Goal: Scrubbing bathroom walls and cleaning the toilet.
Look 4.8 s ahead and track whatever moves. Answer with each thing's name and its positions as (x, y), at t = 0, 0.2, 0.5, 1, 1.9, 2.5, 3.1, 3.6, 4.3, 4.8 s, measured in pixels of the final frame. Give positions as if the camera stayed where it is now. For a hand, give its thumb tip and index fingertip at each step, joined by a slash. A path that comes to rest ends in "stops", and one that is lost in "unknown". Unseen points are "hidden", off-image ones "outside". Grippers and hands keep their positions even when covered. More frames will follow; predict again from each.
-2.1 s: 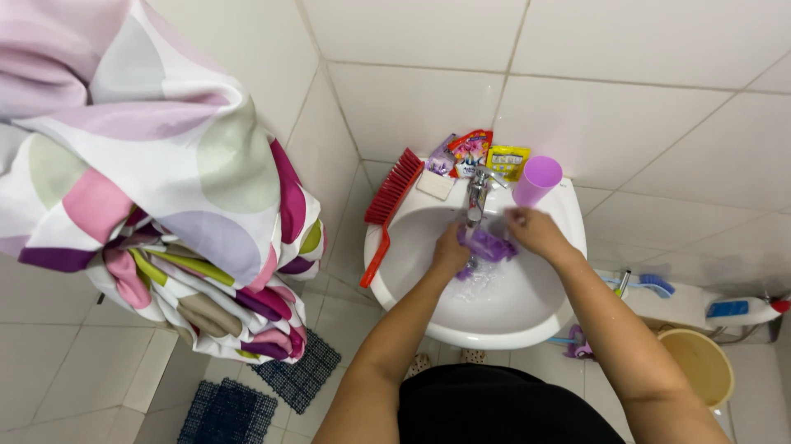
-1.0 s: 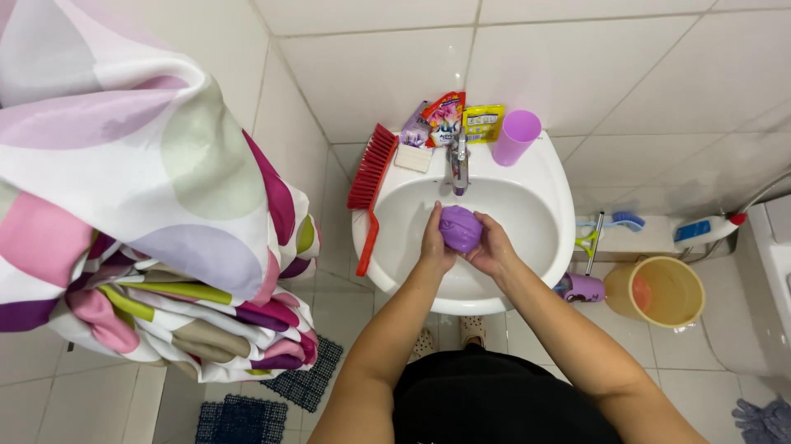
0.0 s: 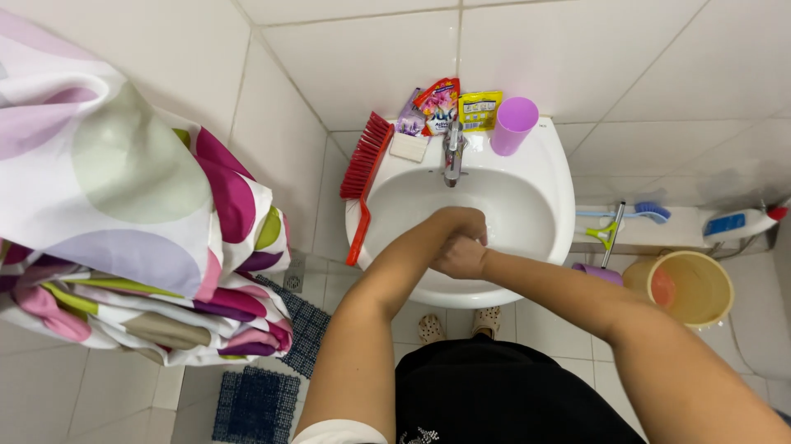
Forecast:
purple cleaning cloth: hidden hidden hidden (502, 221) (526, 314) (669, 431) outside outside outside outside
left hand: (495, 236)/(504, 244) (502, 233)/(507, 241) (500, 229)/(499, 238) (481, 205)/(487, 203) (510, 317)/(526, 291) (662, 421)/(657, 408) outside outside outside outside
right hand: (443, 266)/(440, 264) (441, 266)/(438, 266) (441, 270)/(437, 272) (498, 229)/(500, 208) (518, 329)/(535, 306) (675, 435)/(696, 428) outside outside outside outside

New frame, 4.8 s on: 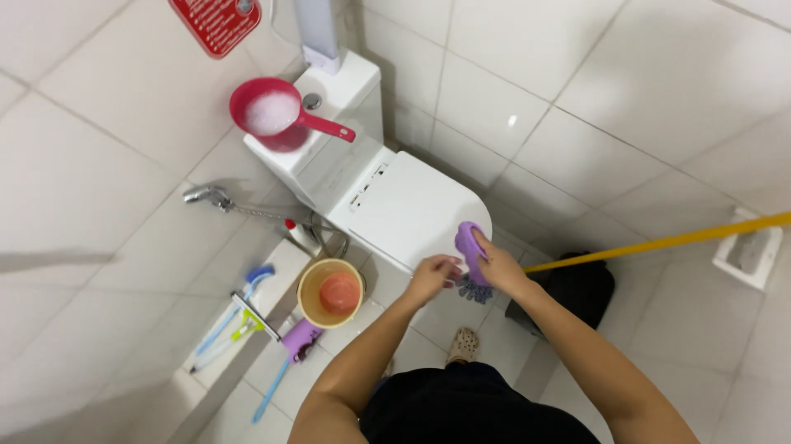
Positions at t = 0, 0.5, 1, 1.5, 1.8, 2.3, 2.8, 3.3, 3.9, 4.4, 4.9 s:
purple cleaning cloth: (471, 250) (436, 249) (392, 200) (395, 200) (406, 170) (430, 143) (490, 213) (405, 186) (483, 221) (435, 193) (450, 175)
left hand: (454, 265)/(460, 266) (412, 239)/(427, 243) (411, 208)/(399, 208) (419, 208)/(394, 197) (430, 174)/(409, 164) (451, 155)/(444, 141) (495, 236)/(498, 218) (424, 198)/(416, 187) (482, 242)/(489, 232) (459, 203)/(448, 188) (462, 189)/(460, 178)
right hand: (476, 257)/(474, 226) (452, 246)/(443, 226) (445, 221)/(441, 216) (443, 217)/(439, 209) (465, 204)/(461, 194) (492, 209)/(493, 199) (497, 218)/(499, 211) (475, 235)/(476, 225) (491, 225)/(495, 219) (483, 220)/(486, 213) (469, 221)/(474, 212)

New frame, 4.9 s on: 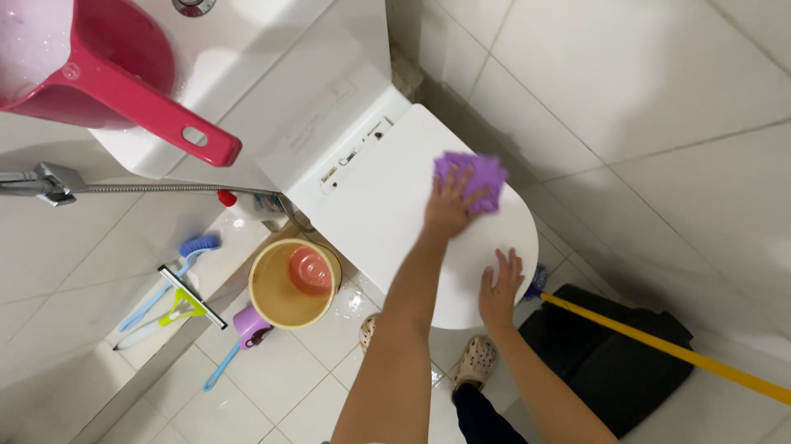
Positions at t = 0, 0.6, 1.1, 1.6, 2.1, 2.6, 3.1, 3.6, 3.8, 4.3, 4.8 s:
purple cleaning cloth: (470, 181) (373, 242) (461, 303) (437, 228) (407, 152) (377, 160) (383, 249) (358, 313) (314, 322) (227, 334) (168, 267)
white toilet lid: (426, 218) (426, 218) (426, 218) (426, 218) (426, 218) (426, 218) (426, 218) (414, 237) (419, 248) (320, 247) (214, 168)
left hand: (486, 211)/(485, 186) (406, 261)/(393, 236) (447, 288)/(440, 272) (460, 259)/(453, 223) (400, 166)/(406, 147) (355, 192)/(362, 174) (371, 290)/(387, 253) (350, 335)/(364, 315) (317, 347)/(317, 321) (231, 355)/(214, 323) (172, 288)/(158, 258)
right hand: (490, 267)/(499, 250) (457, 264)/(464, 246) (502, 301)/(504, 294) (486, 291)/(487, 286) (452, 286)/(465, 264) (411, 258)/(418, 225) (478, 286)/(505, 273) (498, 302)/(486, 299) (502, 306)/(485, 311) (391, 252)/(377, 255) (253, 136)/(245, 132)

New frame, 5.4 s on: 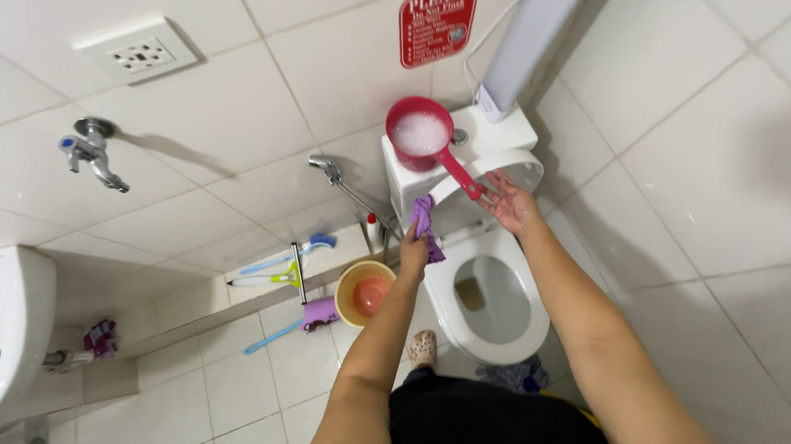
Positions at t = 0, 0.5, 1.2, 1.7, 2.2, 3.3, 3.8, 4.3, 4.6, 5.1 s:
purple cleaning cloth: (425, 227) (433, 230) (447, 240) (576, 295) (522, 334) (501, 273) (470, 142) (411, 141) (411, 141) hidden
red plastic water dipper: (420, 132) (420, 132) (420, 132) (420, 132) (420, 132) (420, 132) (410, 154) (324, 219) (218, 296) outside
left hand: (426, 232)/(420, 217) (435, 235)/(429, 218) (450, 249)/(446, 230) (553, 307)/(563, 273) (512, 348)/(513, 324) (463, 191)/(456, 186) (423, 180)/(424, 190) (343, 250)/(347, 257) (249, 339)/(253, 336) outside
right hand: (501, 180)/(494, 169) (504, 148)/(482, 150) (524, 199)/(505, 202) (573, 261)/(546, 261) (512, 280)/(501, 279) (507, 252)/(499, 247) (460, 146)/(479, 115) (370, 192)/(374, 182) (244, 299)/(249, 296) outside/(24, 423)

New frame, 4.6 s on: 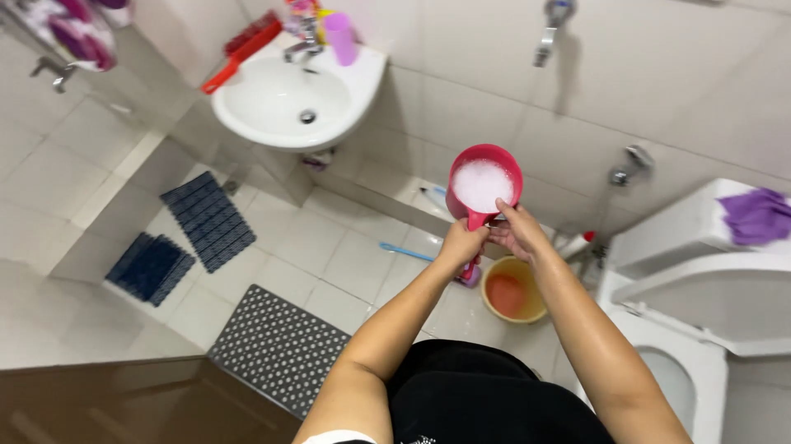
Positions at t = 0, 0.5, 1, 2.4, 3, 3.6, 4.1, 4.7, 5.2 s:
red plastic water dipper: (484, 183) (292, 121) (269, 73) outside stops
white soap bar: hidden (278, 25) (278, 25) (301, 26) (289, 27) (316, 78) (318, 70) (314, 71) (311, 66)
chrome faucet handle: (309, 33) (309, 33) (309, 33) outside outside outside stops
left hand: (485, 228)/(484, 229) (298, 171)/(301, 169) (250, 102)/(251, 113) (307, 41)/(310, 23) (296, 42)/(302, 32) (325, 82)/(329, 89) (312, 73)/(318, 70) (312, 60)/(320, 63) (310, 61)/(315, 61)
right hand: (500, 201)/(494, 203) (322, 147)/(330, 135) (295, 79)/(307, 78) (300, 18)/(305, 8) (318, 27)/(320, 18) (320, 76)/(314, 78) (319, 72)/(329, 79) (319, 67)/(322, 71) (323, 70)/(323, 75)

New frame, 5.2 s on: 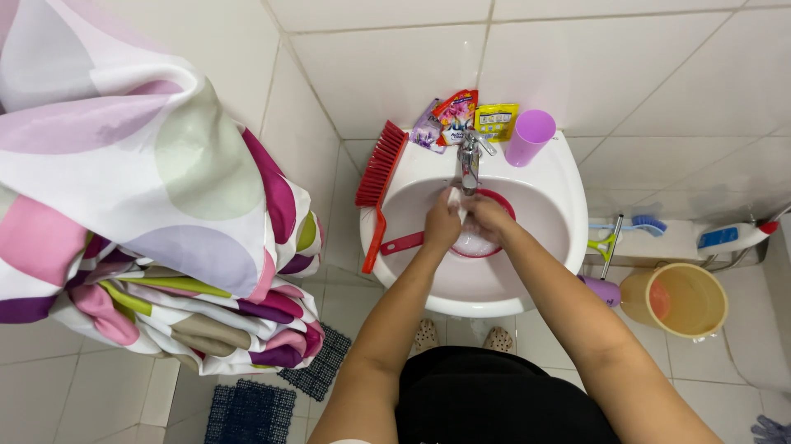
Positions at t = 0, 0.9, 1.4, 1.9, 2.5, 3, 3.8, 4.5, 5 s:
red plastic water dipper: (480, 224) (480, 224) (480, 224) (480, 224) (480, 224) (480, 224) (503, 242) outside outside
white soap bar: (457, 203) (468, 216) (438, 177) (429, 155) stops
left hand: (457, 200)/(453, 191) (466, 210)/(466, 209) (448, 195)/(432, 179) (462, 208)/(463, 211) (467, 212)/(462, 202) (471, 205)/(475, 196) (457, 237)/(452, 222) (669, 353)/(676, 325) (728, 442)/(726, 407)
right hand: (466, 197)/(460, 200) (470, 201)/(471, 199) (477, 212)/(475, 205) (478, 217)/(476, 207) (466, 223)/(473, 218) (487, 159)/(490, 154) (494, 238)/(490, 233) (655, 341)/(651, 335) outside

